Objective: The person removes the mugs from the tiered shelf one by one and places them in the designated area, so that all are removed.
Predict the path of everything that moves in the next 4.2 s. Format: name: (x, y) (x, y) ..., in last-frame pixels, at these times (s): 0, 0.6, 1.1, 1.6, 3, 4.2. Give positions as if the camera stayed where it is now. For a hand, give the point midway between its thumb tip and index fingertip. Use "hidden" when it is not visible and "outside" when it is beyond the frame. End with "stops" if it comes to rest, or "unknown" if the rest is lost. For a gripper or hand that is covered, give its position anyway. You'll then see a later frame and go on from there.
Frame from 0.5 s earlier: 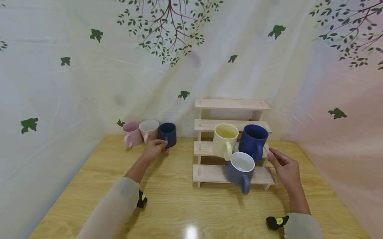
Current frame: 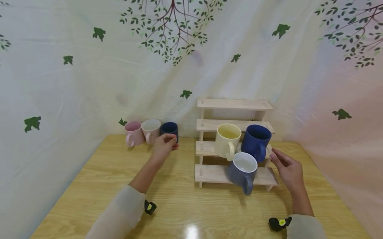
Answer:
pale yellow mug: (228, 140) (228, 140) (228, 140) (228, 139) (217, 141) (165, 132)
left hand: (177, 138) (205, 145) (220, 149) (233, 151) (210, 147) (156, 141)

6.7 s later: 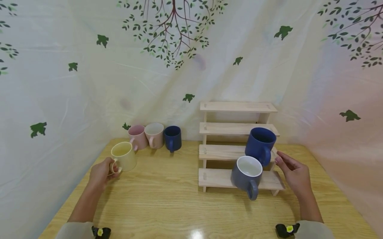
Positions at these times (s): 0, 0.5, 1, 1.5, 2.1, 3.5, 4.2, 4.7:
left hand: (116, 164) (117, 163) (111, 157) (128, 144) (170, 138) (249, 146) (268, 156) (273, 157)

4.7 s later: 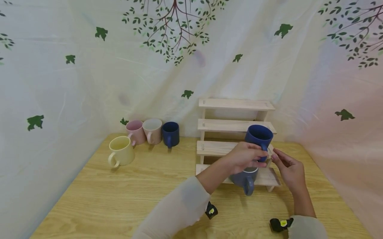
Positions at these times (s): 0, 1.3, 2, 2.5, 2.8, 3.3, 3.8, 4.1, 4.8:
large navy blue mug: (259, 140) (265, 138) (247, 127) (220, 124) (204, 123) (180, 127) (160, 135) (152, 142) (146, 152)
left hand: (269, 154) (271, 149) (251, 140) (222, 137) (206, 137) (179, 140) (158, 149) (149, 154) (142, 163)

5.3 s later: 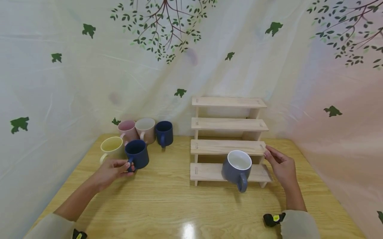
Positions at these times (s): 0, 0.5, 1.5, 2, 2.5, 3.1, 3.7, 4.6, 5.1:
left hand: (132, 165) (133, 165) (132, 162) (128, 157) (152, 153) (190, 161) (218, 176) (244, 191) (245, 185)

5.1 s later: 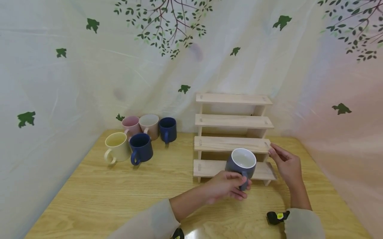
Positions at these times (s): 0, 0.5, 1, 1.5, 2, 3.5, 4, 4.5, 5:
gray mug with white interior: (241, 165) (242, 165) (235, 164) (216, 152) (193, 143) (167, 149) (165, 150) stops
left hand: (249, 182) (240, 179) (225, 174) (205, 164) (181, 156) (158, 158) stops

